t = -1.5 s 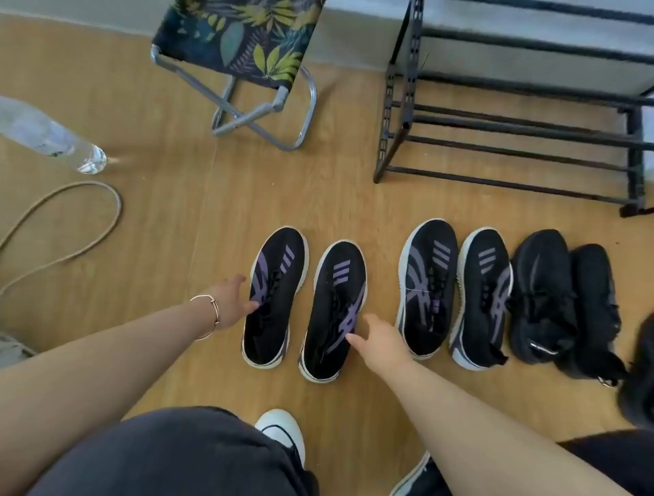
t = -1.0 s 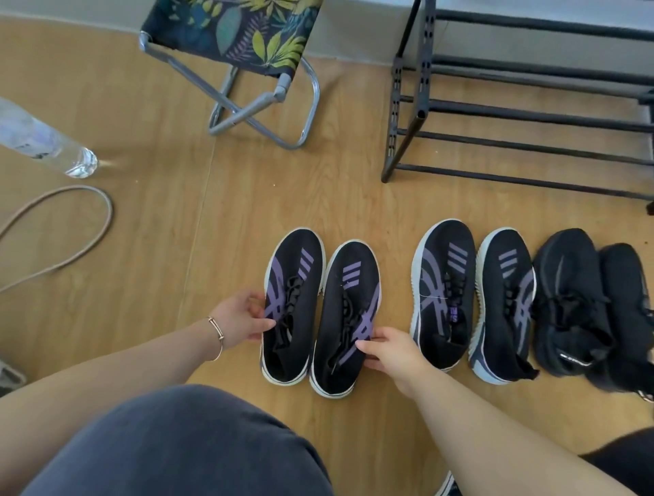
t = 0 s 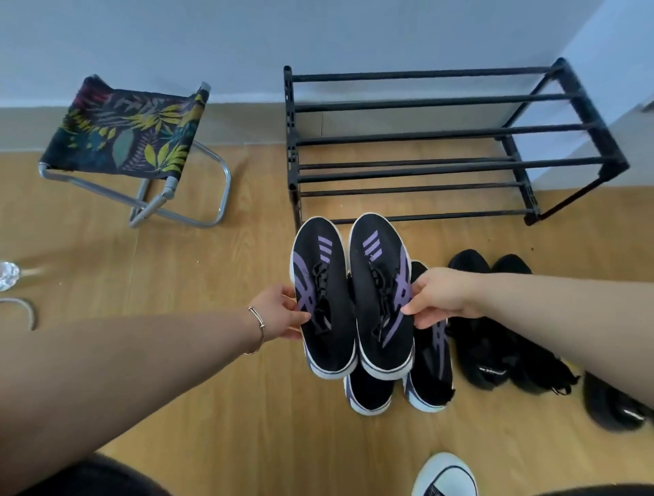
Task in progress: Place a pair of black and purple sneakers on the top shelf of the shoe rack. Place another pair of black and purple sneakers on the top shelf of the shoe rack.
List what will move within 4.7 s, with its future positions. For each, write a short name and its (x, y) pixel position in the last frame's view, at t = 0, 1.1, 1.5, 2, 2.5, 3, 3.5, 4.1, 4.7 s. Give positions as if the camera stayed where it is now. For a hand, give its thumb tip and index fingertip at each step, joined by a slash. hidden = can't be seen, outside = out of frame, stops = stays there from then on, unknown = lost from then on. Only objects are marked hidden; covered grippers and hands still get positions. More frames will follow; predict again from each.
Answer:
black and purple sneaker: (324, 297) (364, 238) (368, 236) (370, 178) (367, 161) (379, 148) (384, 162) stops
black and purple sneaker: (381, 296) (417, 235) (418, 234) (415, 175) (413, 157) (424, 148) (442, 164) stops
black and grey-purple sneaker: (369, 389) (369, 389) (369, 389) (369, 389) (369, 389) (369, 389) (369, 389) (369, 389) (368, 335)
black and grey-purple sneaker: (429, 353) (429, 353) (429, 353) (429, 353) (429, 353) (429, 353) (429, 353) (429, 353) (421, 335)
left hand: (306, 319)/(296, 298) (338, 282)/(323, 267) (342, 292)/(328, 277) (340, 232)/(329, 223) (333, 218)/(323, 210) (337, 219)/(326, 206) (348, 233)/(335, 201) (360, 314)/(351, 273) (360, 375)/(345, 354)
right hand: (407, 312)/(404, 309) (411, 286)/(412, 263) (413, 289)/(412, 284) (407, 227)/(408, 224) (404, 216)/(406, 214) (403, 212)/(405, 211) (402, 237)/(410, 208) (444, 342)/(445, 306) (438, 369)/(446, 356)

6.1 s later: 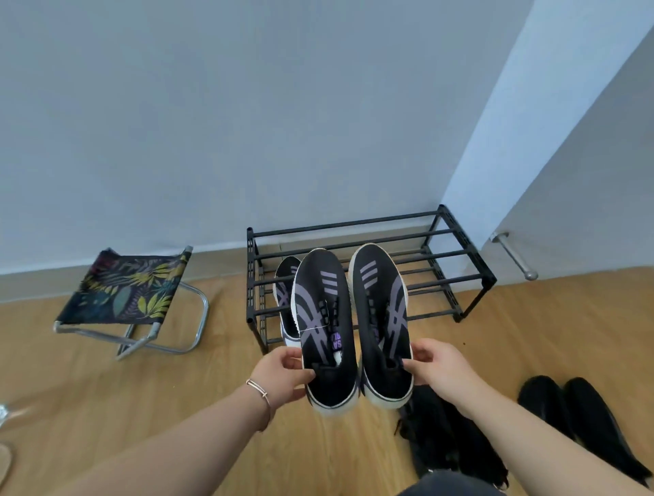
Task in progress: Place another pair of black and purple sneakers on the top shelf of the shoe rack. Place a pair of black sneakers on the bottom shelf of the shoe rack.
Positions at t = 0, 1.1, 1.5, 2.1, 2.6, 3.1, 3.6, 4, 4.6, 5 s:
black and grey-purple sneaker: (324, 329) (278, 263) stops
black and grey-purple sneaker: (380, 324) (321, 257) stops
black sneaker with loose laces: (429, 435) (429, 435) (429, 435) (429, 435) (429, 435) (429, 435) (429, 435) (441, 406) (435, 403) (427, 395)
black sneaker: (478, 450) (478, 450) (478, 450) (478, 450) (478, 450) (478, 450) (478, 450) (470, 412) (464, 418) (453, 409)
left hand: (311, 377)/(308, 360) (266, 282)/(269, 282) (262, 279)/(260, 273) (282, 257)/(275, 229) (361, 276)/(354, 245) (403, 327)/(391, 298) (395, 406)/(382, 385) (413, 444)/(396, 427) (418, 448)/(404, 432) (407, 435)/(393, 419)
right hand: (402, 364)/(399, 358) (333, 269)/(334, 278) (336, 270)/(341, 268) (353, 272)/(367, 239) (443, 286)/(454, 255) (480, 351)/(490, 328) (491, 416)/(496, 406) (487, 434)/(490, 430) (491, 474)/(484, 457) (476, 459)/(470, 441)

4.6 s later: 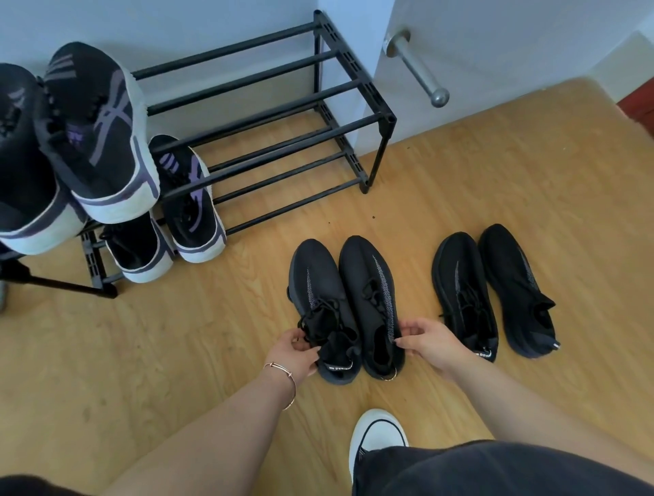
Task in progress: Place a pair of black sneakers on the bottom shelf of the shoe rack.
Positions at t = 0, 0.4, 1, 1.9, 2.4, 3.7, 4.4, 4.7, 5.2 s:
black sneaker with loose laces: (323, 311) (307, 305) (288, 233) (285, 226) (284, 217) (263, 166) stops
black sneaker: (371, 307) (357, 302) (336, 223) (333, 219) (330, 205) (303, 150) stops
left hand: (323, 352)/(310, 338) (305, 346)/(291, 331) (288, 264)/(273, 253) (290, 267)/(271, 249) (287, 253)/(272, 235) (267, 194)/(258, 183) (269, 199)/(249, 183) (277, 217)/(258, 176) (345, 248)/(333, 192)
right hand: (404, 351)/(399, 335) (387, 344)/(382, 326) (366, 251)/(362, 238) (355, 261)/(359, 239) (356, 238)/(358, 221) (330, 171)/(333, 165) (334, 183)/(333, 174) (336, 207)/(348, 174) (421, 268)/(445, 226)

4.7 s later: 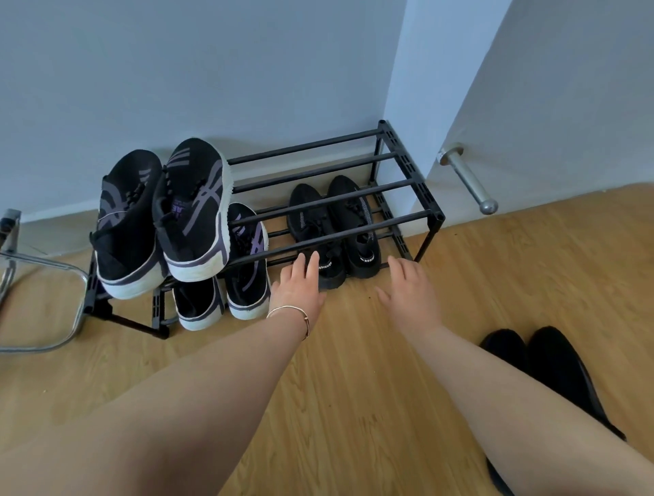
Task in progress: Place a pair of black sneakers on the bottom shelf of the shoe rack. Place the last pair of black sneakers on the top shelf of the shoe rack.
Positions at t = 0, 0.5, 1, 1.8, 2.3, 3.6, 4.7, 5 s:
black sneaker: (505, 353) (505, 353) (505, 353) (505, 353) (513, 413) (443, 368) (296, 196) (304, 188)
black sneaker: (567, 375) (567, 375) (567, 375) (567, 375) (565, 408) (516, 378) (361, 189) (359, 184)
left hand: (322, 290)/(311, 251) (383, 335)/(378, 280) (453, 379)/(450, 309) (494, 389)/(462, 351) (507, 432)/(483, 400) (424, 400)/(407, 365) (287, 226)/(291, 216) (295, 207)/(298, 199)
right hand: (378, 288)/(393, 258) (461, 370)/(490, 330) (566, 424)/(603, 379) outside/(644, 452) (614, 464)/(606, 459) (545, 469)/(541, 447) (396, 221)/(390, 219) (387, 204)/(385, 204)

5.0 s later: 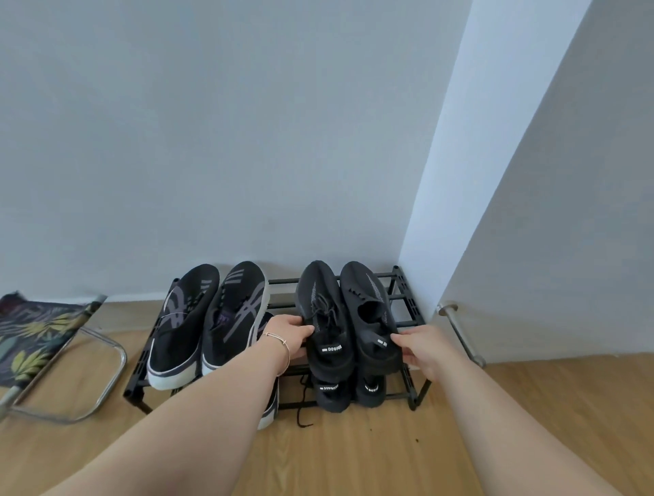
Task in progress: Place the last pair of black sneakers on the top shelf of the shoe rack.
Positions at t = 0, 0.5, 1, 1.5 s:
black sneaker: (324, 319) (325, 309) (321, 311) (304, 287)
black sneaker: (370, 317) (367, 309) (366, 309) (345, 273)
left hand: (314, 332)/(317, 327) (313, 316)/(313, 317) (307, 313)/(302, 298) (249, 283)/(243, 268)
right hand: (391, 340)/(390, 339) (382, 331)/(390, 329) (393, 326)/(402, 319) (343, 302)/(366, 271)

